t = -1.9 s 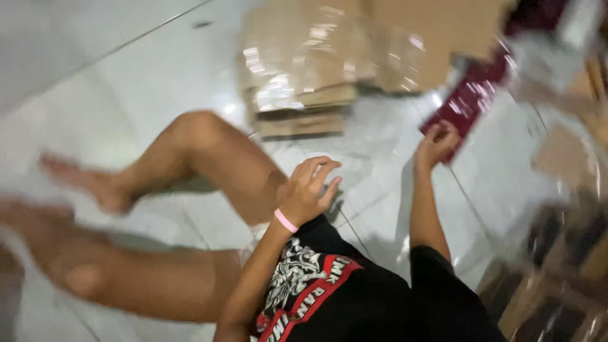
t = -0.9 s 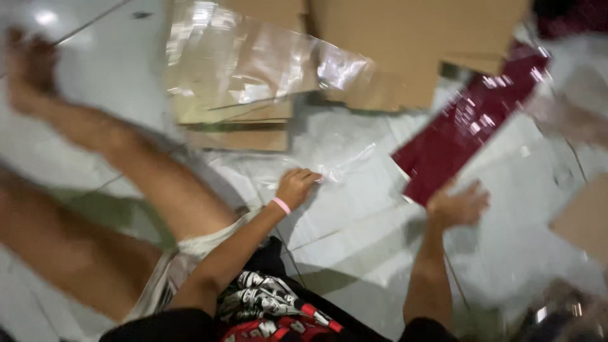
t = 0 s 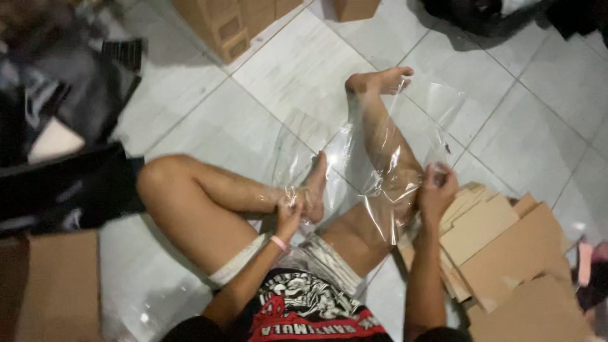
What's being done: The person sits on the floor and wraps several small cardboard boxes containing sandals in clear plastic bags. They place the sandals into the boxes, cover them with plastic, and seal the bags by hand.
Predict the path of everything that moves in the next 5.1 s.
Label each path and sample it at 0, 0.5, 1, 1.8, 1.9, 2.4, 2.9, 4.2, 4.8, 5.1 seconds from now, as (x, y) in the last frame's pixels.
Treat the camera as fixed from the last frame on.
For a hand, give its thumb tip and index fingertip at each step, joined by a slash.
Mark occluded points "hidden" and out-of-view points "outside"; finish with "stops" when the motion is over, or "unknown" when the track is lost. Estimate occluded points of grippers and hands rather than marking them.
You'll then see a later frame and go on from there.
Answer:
clear plastic bag: (371, 166) (309, 153) (279, 165) (252, 150) (248, 148) (242, 139) (285, 159) (285, 159) (285, 159) (288, 143)
stack of cardboard sandal boxes: (217, 27) (217, 27) (217, 27) (217, 27) (217, 27) (217, 27) outside (329, 100) (330, 83) (328, 70)
left hand: (301, 195)/(291, 187) (274, 161)/(295, 144) (260, 161)/(269, 153) (256, 111)/(235, 102) (251, 89)/(232, 73) (187, 138)/(187, 138) (172, 142)/(168, 141) (267, 134)/(259, 106) (267, 117)/(254, 88) (253, 93)/(233, 47)
right hand: (429, 166)/(441, 164) (311, 181)/(272, 159) (283, 169)/(248, 131) (269, 182)/(255, 191) (258, 205)/(245, 211) (288, 144)/(300, 136) (209, 41)/(252, 8) (327, 156)/(333, 134) (374, 130)/(361, 124) (434, 132)/(428, 123)

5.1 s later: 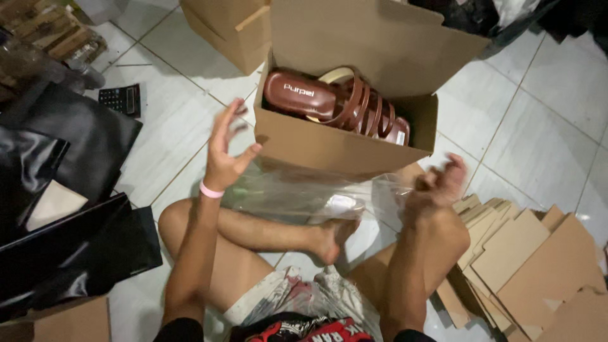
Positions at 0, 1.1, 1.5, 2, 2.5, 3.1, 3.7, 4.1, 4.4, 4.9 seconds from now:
clear plastic bag: (309, 195) (333, 202) (340, 230) (335, 162) (332, 143) (336, 127) (341, 126) (343, 122) (343, 118) (324, 122)
stack of cardboard sandal boxes: (344, 119) (343, 122) (342, 124) (342, 124) (341, 122) (334, 125) (334, 125) (336, 125) (340, 121) (326, 116)
right hand: (457, 168)/(448, 156) (461, 178)/(456, 161) (401, 226)/(413, 212) (443, 116)/(448, 142) (406, 102)/(403, 111) (371, 148)/(366, 144) (356, 151)/(356, 146) (360, 161)/(363, 157) (333, 172)/(346, 168) (353, 189)/(356, 187)

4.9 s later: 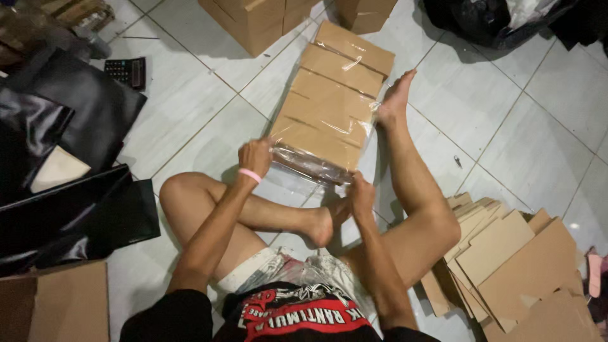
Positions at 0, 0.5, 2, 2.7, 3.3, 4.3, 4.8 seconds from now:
clear plastic bag: (328, 109) (332, 131) (375, 293) (371, 312) (390, 268) (372, 222) (374, 221)
stack of cardboard sandal boxes: (330, 103) (320, 131) (371, 297) (368, 316) (388, 276) (370, 226) (372, 221)
left hand: (271, 147)/(270, 140) (331, 90)/(347, 36) outside/(378, 305) outside/(387, 303) outside/(394, 309) (413, 249)/(397, 230) (384, 269)/(366, 234)
right hand: (351, 177)/(353, 176) (421, 120)/(412, 149) outside/(425, 325) outside (358, 289)/(359, 259) (371, 264)/(355, 247) (398, 217)/(388, 212)

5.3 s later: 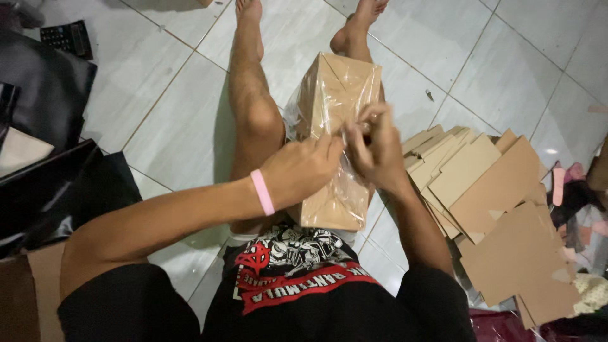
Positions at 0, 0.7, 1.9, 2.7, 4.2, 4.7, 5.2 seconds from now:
clear plastic bag: (337, 143) (335, 144) (335, 138) (333, 135) (400, 162) (392, 156) (377, 146)
stack of cardboard sandal boxes: (337, 143) (334, 146) (335, 138) (331, 136) (400, 162) (390, 156) (376, 146)
left hand: (327, 160)/(328, 148) (325, 169)/(324, 159) (337, 150)/(331, 147) (319, 150)/(307, 140) (362, 164)/(378, 160) (377, 156)/(384, 151) (348, 143)/(346, 137)
right hand: (349, 125)/(361, 116) (348, 168)/(340, 155) (344, 139)/(336, 134) (357, 159)/(351, 168) (391, 194)/(394, 187) (382, 157)/(388, 148) (371, 167)/(374, 149)

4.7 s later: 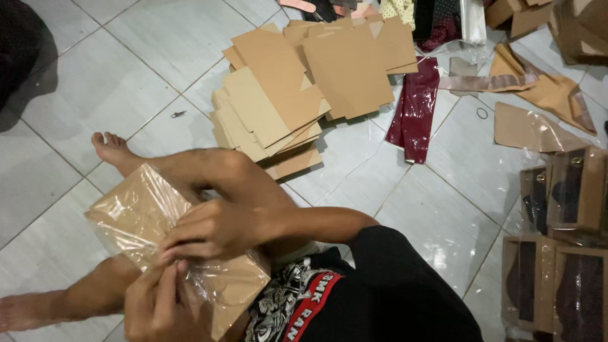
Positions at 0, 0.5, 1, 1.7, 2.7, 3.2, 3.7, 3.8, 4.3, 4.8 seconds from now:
clear plastic bag: (179, 247) (174, 247) (177, 246) (168, 244) (132, 336) outside hidden hidden hidden hidden
stack of cardboard sandal boxes: (179, 249) (174, 249) (179, 248) (168, 244) (137, 330) outside hidden hidden hidden hidden
left hand: (176, 263)/(170, 257) (167, 276)/(161, 275) (165, 272)/(162, 272) (165, 256)/(162, 248) outside outside outside outside (127, 263)/(97, 269) (365, 146)/(365, 138)
right hand: (176, 262)/(167, 253) (187, 272)/(169, 264) (198, 277)/(195, 256) (174, 248)/(153, 246) (94, 233)/(82, 187) (88, 329)/(22, 292) unknown

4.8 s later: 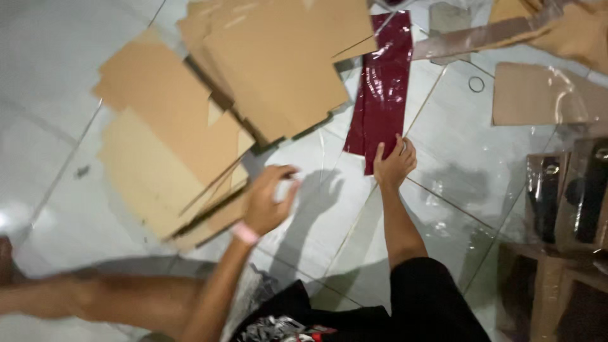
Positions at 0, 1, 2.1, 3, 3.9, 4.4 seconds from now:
long pack of plastic bags: hidden outside (121, 104) outside outside outside
left hand: (298, 187)/(295, 177) (374, 175)/(370, 149) outside (110, 314)/(106, 309) (101, 294)/(100, 290) (125, 298)/(122, 294)
right hand: (382, 144)/(399, 134) (423, 127)/(431, 120) outside (101, 260)/(93, 241) (128, 269)/(112, 274) (133, 286)/(101, 290)

